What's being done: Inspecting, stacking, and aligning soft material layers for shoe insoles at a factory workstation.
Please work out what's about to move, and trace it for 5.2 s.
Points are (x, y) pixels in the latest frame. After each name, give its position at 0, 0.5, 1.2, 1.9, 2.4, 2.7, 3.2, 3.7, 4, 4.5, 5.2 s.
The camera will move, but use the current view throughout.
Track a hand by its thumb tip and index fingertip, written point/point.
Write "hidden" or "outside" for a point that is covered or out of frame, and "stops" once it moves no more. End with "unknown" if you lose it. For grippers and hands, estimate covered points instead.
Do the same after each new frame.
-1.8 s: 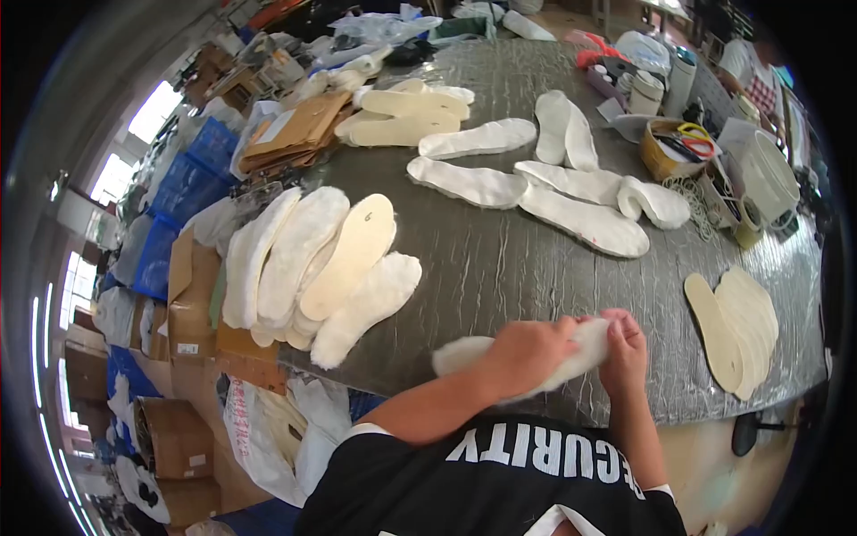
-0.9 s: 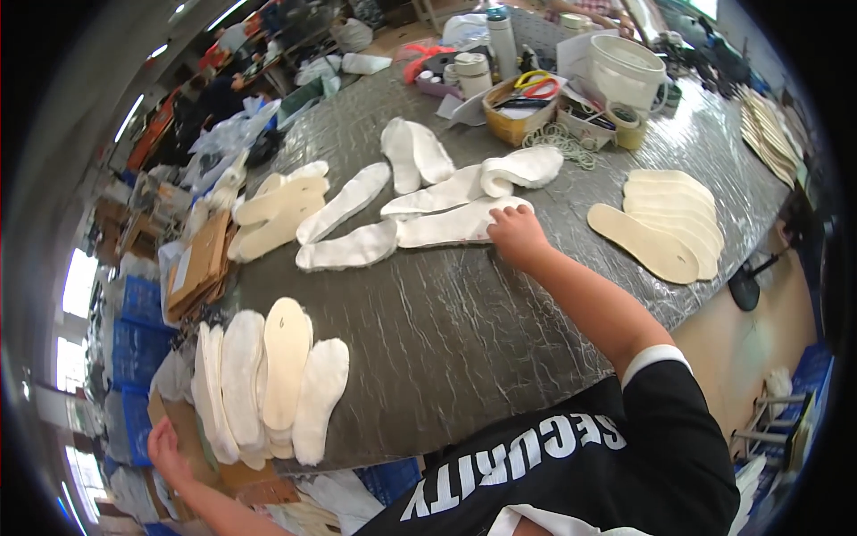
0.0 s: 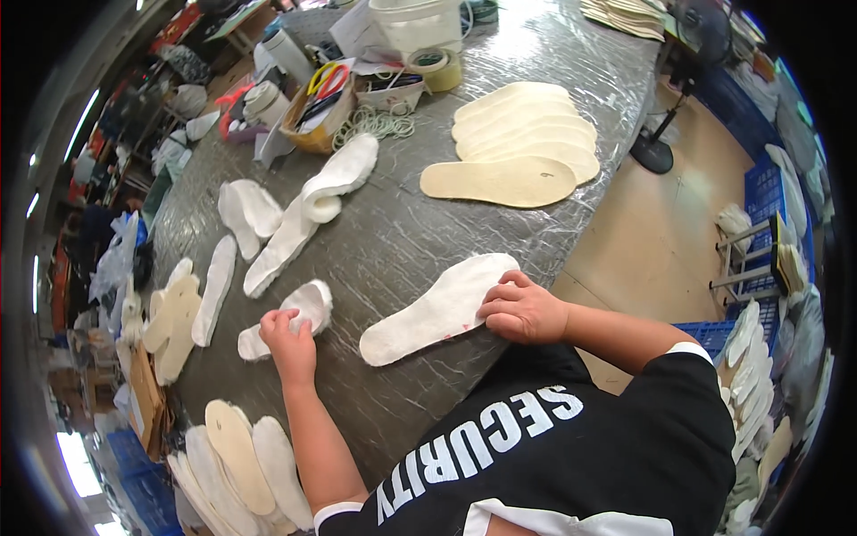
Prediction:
white fleece layer with red mark: (439, 311) (459, 306) (459, 329) (459, 329) (459, 329) (459, 329) (470, 283) (493, 284) (499, 287) (501, 291) (505, 294)
cream felt insole marked 6: (498, 181) (500, 183) (500, 177) (626, 73) (388, 298) (330, 358) (407, 331) (436, 329) (442, 331) stops
left hand: (303, 325)/(294, 314) (415, 374)/(407, 339) (452, 236)/(451, 220) (483, 211)/(488, 212) (337, 254)/(429, 238) (326, 402)/(333, 337) (438, 405)/(371, 341) (446, 394)/(404, 343) (450, 393)/(412, 348) (452, 393)/(416, 347) (453, 393)/(422, 344)
right hand: (497, 332)/(493, 327) (446, 200)/(437, 173) (462, 183)/(462, 181) (657, 79)/(650, 80) (437, 357)/(417, 358) (491, 281)/(481, 263) (489, 301)/(479, 295) (489, 312)/(478, 306) stops

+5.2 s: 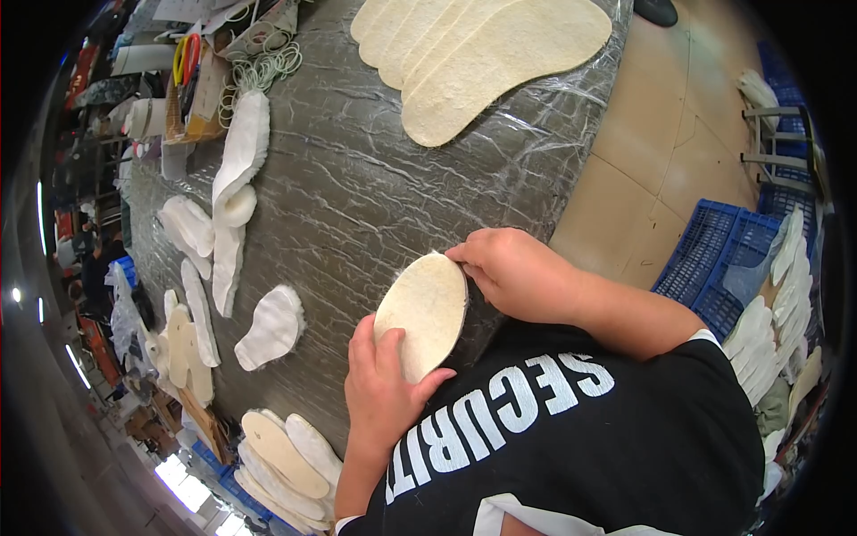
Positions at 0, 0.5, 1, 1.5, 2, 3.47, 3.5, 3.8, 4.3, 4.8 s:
white fleece layer with red mark: (461, 315) (426, 313) (397, 311) (395, 308) (399, 305) (396, 314) (398, 312) (395, 324) (381, 329) (394, 301)
cream felt insole marked 6: (419, 322) (421, 319) (441, 328) (444, 335) (448, 329) (213, 390) (213, 387) (263, 369) (305, 402) (347, 355)
left hand: (448, 375)/(397, 333) (453, 372)/(400, 330) (464, 381)/(419, 345) (419, 350)/(402, 336) (423, 331)/(410, 328) (196, 374)/(197, 358) (194, 379)/(197, 364) (219, 371)/(235, 356) (265, 423)/(273, 353) (394, 395)/(336, 380)
right hand: (469, 270)/(452, 259) (464, 274)/(445, 245) (469, 292)/(452, 258) (484, 293)/(466, 271) (496, 288)/(473, 267) (435, 322)/(428, 290) (434, 324)/(428, 288) (421, 349)/(403, 313) (421, 377)/(418, 358) (431, 321)/(416, 313)

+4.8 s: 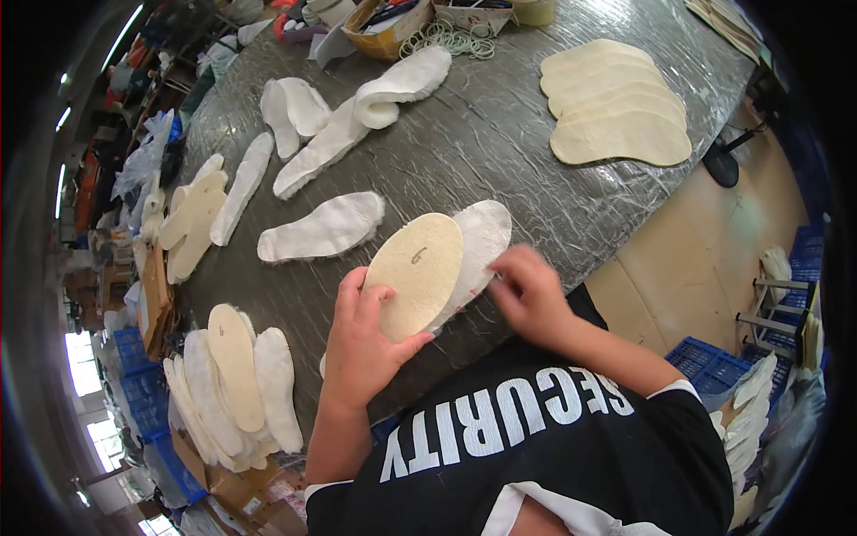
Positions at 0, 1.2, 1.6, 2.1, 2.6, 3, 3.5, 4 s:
white fleece layer with red mark: (475, 255) (487, 273) (495, 278) (452, 296) (403, 317) (361, 334) (357, 343) (418, 277)
cream felt insole marked 6: (408, 279) (436, 280) (451, 282) (452, 281) (453, 280) (455, 280) (446, 297) (443, 301)
left hand: (425, 340)/(385, 295) (438, 336)/(405, 273) (449, 338)/(420, 274) unknown
right hand: (494, 286)/(490, 271) (508, 253)/(504, 242) (504, 253)/(498, 245) (504, 254)/(495, 248) (506, 253)/(495, 248) (510, 257)/(500, 239) (498, 314)/(446, 250) (534, 303)/(486, 229)

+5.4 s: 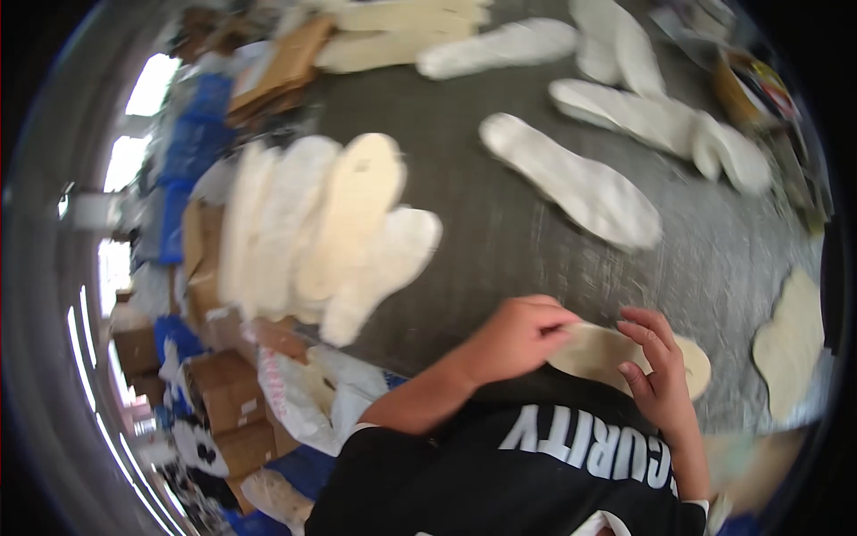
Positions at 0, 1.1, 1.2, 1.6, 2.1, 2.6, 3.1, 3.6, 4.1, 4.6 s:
fleece insole with cream backing: (254, 225) (270, 197) (297, 217) (210, 218) (243, 234) stops
white fleece layer with red mark: hidden (551, 340) (551, 340) (551, 340) (551, 340) (556, 348) (552, 357) (564, 353) stops
cream felt insole marked 6: (619, 359) (633, 352) (632, 349) (634, 362) (619, 365) (621, 376) stops
left hand: (562, 338)/(570, 324) (279, 268)/(247, 250) (275, 277)/(253, 262) (226, 286)/(219, 269) (453, 310)/(463, 302) (537, 337)/(538, 339) (540, 348)/(535, 353) (550, 352)/(550, 357) stops
right hand: (616, 371)/(621, 332) (604, 323)/(607, 320) (600, 323)/(603, 319) (607, 337)/(610, 330) (590, 339)/(592, 333) (587, 356)/(590, 352) (584, 353)/(588, 348) (591, 349)/(591, 348) stops

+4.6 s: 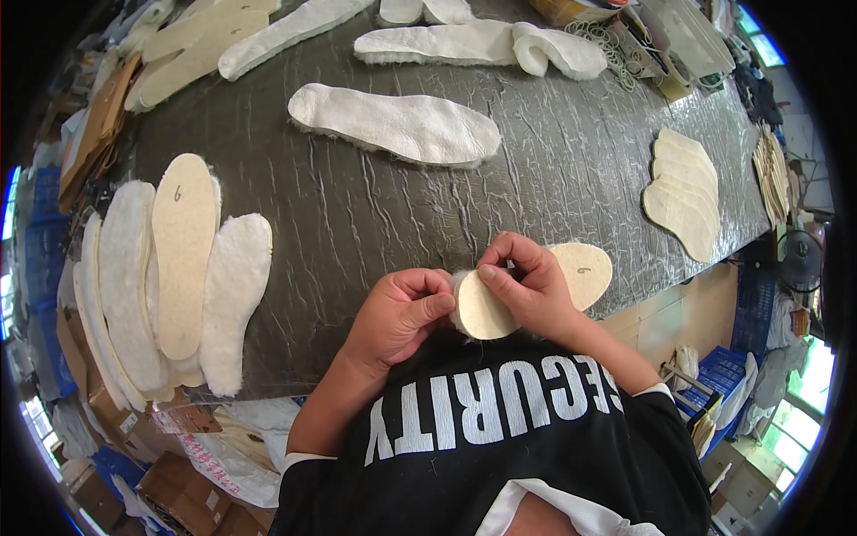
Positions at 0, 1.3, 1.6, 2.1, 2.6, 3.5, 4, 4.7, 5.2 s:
white fleece layer with red mark: (458, 288) (471, 309) (491, 307) (491, 312) (507, 313) (513, 298) (511, 290) (504, 272) (508, 314)
cream felt insole marked 6: (530, 291) (505, 308) (510, 313) (509, 318) (512, 320) (511, 318) (506, 315) (494, 312) (489, 295)
left hand: (446, 297)/(447, 301) (455, 354)/(444, 288) (456, 361)/(464, 317) (464, 373)/(463, 306) (475, 350)/(457, 340) (483, 323)/(475, 323) (486, 318)/(478, 324) (456, 299)/(460, 268) (411, 249)/(417, 227)
right hand: (479, 272)/(481, 272) (483, 342)/(483, 297) (503, 347)/(499, 295) (506, 349)/(508, 319) (521, 345)/(526, 312) (525, 327)/(529, 312) (509, 338)/(518, 305) (498, 297)/(513, 281) (523, 352)/(463, 253)

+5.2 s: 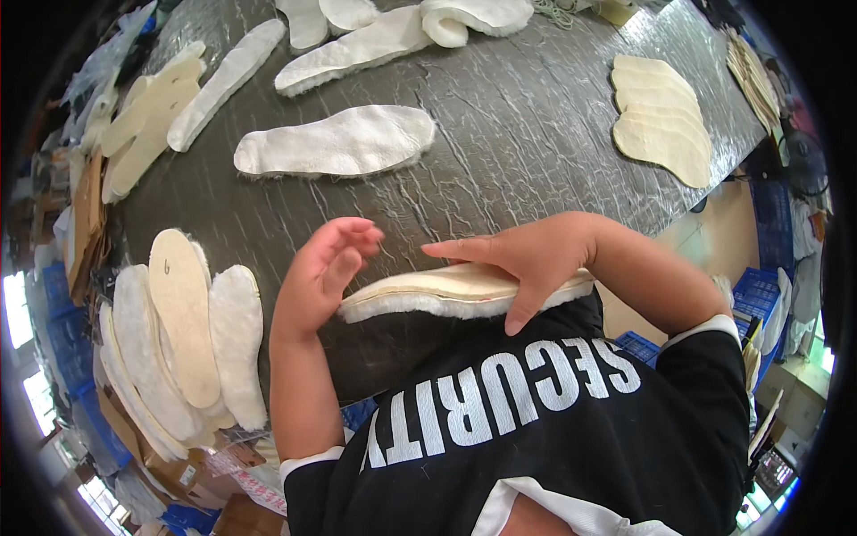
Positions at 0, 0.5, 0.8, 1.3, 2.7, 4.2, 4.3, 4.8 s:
white fleece layer with red mark: (462, 307) (481, 310) (461, 291) (439, 274) (138, 362) stops
white fleece insole layer: (336, 142) (336, 142) (336, 142) (336, 142) (447, 237) (561, 293) stops
cream felt insole marked 6: (465, 284) (482, 296) (457, 269) (559, 233) hidden hidden hidden hidden
cream felt insole: (662, 146) (662, 146) (662, 146) (662, 146) (674, 156) (724, 204) (707, 209) (546, 221)
left hand: (365, 263)/(375, 237) (446, 317)/(441, 295) (436, 300)/(408, 268) (450, 308)/(423, 242) (373, 266)/(359, 259) (585, 76)/(624, 134) (558, 60)/(622, 128) (478, 363)/(410, 241)
right hand: (513, 334)/(432, 248) (523, 356)/(439, 301) (496, 290)/(495, 250) (472, 309)/(440, 218) (622, 155)/(630, 148) (658, 245)/(676, 231) (604, 267)/(616, 255) (544, 219)/(522, 197)

